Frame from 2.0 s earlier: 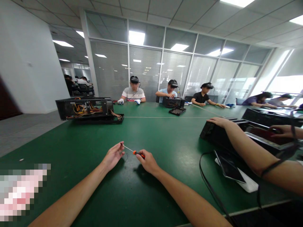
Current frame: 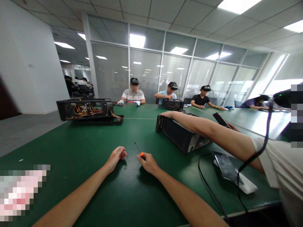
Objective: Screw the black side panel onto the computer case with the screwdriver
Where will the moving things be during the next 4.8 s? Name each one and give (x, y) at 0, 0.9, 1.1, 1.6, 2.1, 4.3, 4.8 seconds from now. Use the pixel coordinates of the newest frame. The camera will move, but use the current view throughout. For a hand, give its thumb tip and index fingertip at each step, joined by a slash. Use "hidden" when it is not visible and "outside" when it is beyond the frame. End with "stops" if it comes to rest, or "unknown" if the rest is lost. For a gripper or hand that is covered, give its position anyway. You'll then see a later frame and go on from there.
orange and black screwdriver: (142, 154) (166, 204) (202, 194) (219, 145) (196, 142) (197, 124) (195, 161)
open black computer case: (184, 132) (168, 137) (172, 134) (169, 137) (148, 143) hidden hidden
black perforated side panel: hidden hidden (154, 117) (154, 117) (154, 117) (169, 136) (163, 160)
left hand: (125, 148)/(125, 151) (175, 152)/(171, 150) (188, 148)/(185, 142) (182, 142)/(178, 138) (141, 143)/(135, 140) unknown
right hand: (138, 157)/(141, 162) (156, 207)/(162, 208) (186, 188)/(191, 198) (213, 143)/(211, 141) (191, 141)/(184, 141) (194, 124)/(192, 125) (189, 161)/(189, 165)

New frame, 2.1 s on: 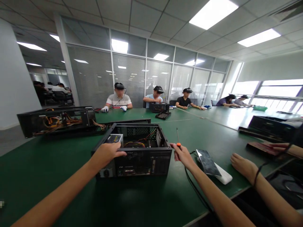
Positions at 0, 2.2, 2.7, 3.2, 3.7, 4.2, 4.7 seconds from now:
orange and black screwdriver: (179, 145) (179, 127) (180, 163) (174, 173) (159, 158) (151, 144) (145, 139)
open black computer case: (134, 151) hidden hidden (71, 162) stops
black perforated side panel: (130, 123) (153, 142) (148, 168) (142, 177) (146, 176) stops
right hand: (175, 144)/(169, 144) (176, 127)/(175, 129) (175, 164)/(176, 168) (173, 175)/(175, 176) (162, 162)/(164, 160) (156, 146)/(154, 144) (149, 138)/(149, 137)

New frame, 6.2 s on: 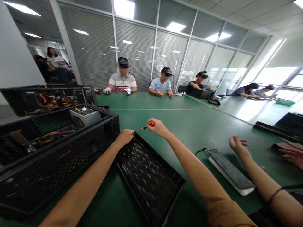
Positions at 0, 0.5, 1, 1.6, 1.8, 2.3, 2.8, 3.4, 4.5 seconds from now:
orange and black screwdriver: (143, 128) (140, 125) (138, 124) (137, 123) (137, 123) stops
right hand: (148, 127)/(148, 125) (143, 123)/(142, 121) (140, 123)/(138, 121) (134, 119)/(136, 118) (134, 120)/(137, 118) (137, 121)/(136, 119) (137, 122)/(137, 119) (137, 122)/(137, 120) (134, 121)/(134, 119)

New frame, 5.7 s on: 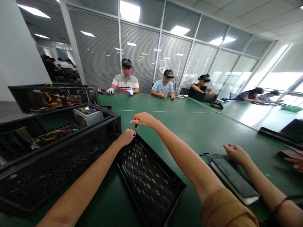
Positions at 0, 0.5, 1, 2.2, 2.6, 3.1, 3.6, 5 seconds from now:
orange and black screwdriver: (136, 125) (137, 125) (136, 124) (145, 120) (155, 225) outside (182, 188) (155, 135)
open black computer case: (58, 153) (58, 153) (58, 153) (58, 153) (58, 153) (50, 153) (90, 128) (99, 109)
black perforated side panel: (150, 177) (150, 177) (150, 177) (147, 179) (136, 195) (144, 189) (153, 154) (142, 121)
left hand: (134, 137)/(135, 137) (135, 137)/(134, 137) (134, 137)/(135, 137) (134, 133)/(134, 135) (32, 195)/(54, 180) outside (82, 129)/(86, 132) (98, 105)/(99, 107)
right hand: (131, 123)/(136, 122) (133, 123)/(138, 121) (131, 121)/(138, 120) (144, 111)/(150, 113) (152, 225)/(155, 218) outside (154, 183)/(154, 185) (139, 134)/(141, 135)

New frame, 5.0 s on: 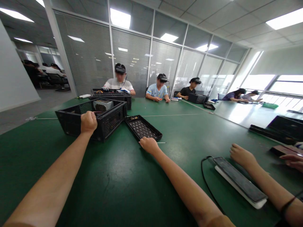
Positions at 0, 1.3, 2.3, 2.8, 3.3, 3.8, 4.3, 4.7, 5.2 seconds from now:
orange and black screwdriver: (157, 143) (149, 131) hidden (158, 182) (155, 186) (154, 185) (155, 186) (155, 186) (153, 184)
open black computer case: (95, 119) (99, 110) (90, 118) stops
black perforated side panel: (143, 129) (138, 119) (139, 125) stops
left hand: (93, 115)/(94, 117) (101, 106)/(100, 108) unknown
right hand: (140, 143)/(142, 144) (136, 133)/(137, 130) unknown

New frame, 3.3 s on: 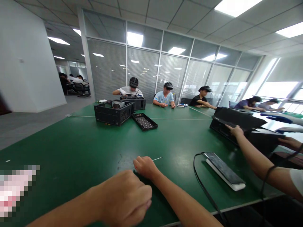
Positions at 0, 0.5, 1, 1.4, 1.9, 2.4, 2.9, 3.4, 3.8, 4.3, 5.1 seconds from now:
orange and black screwdriver: (152, 160) (152, 160) (153, 161) (153, 161) (151, 160) (149, 159) (149, 158) (148, 156) (149, 156) (143, 152) (143, 153)
right hand: (137, 165)/(137, 166) (135, 166)/(136, 163) (135, 165)/(136, 164) (135, 165)/(136, 164) (134, 167)/(136, 164) (133, 165)/(135, 163) (132, 167)/(134, 163) (132, 167)/(133, 161) (133, 167)/(133, 161) (141, 154)/(142, 152) (149, 152)/(149, 151)

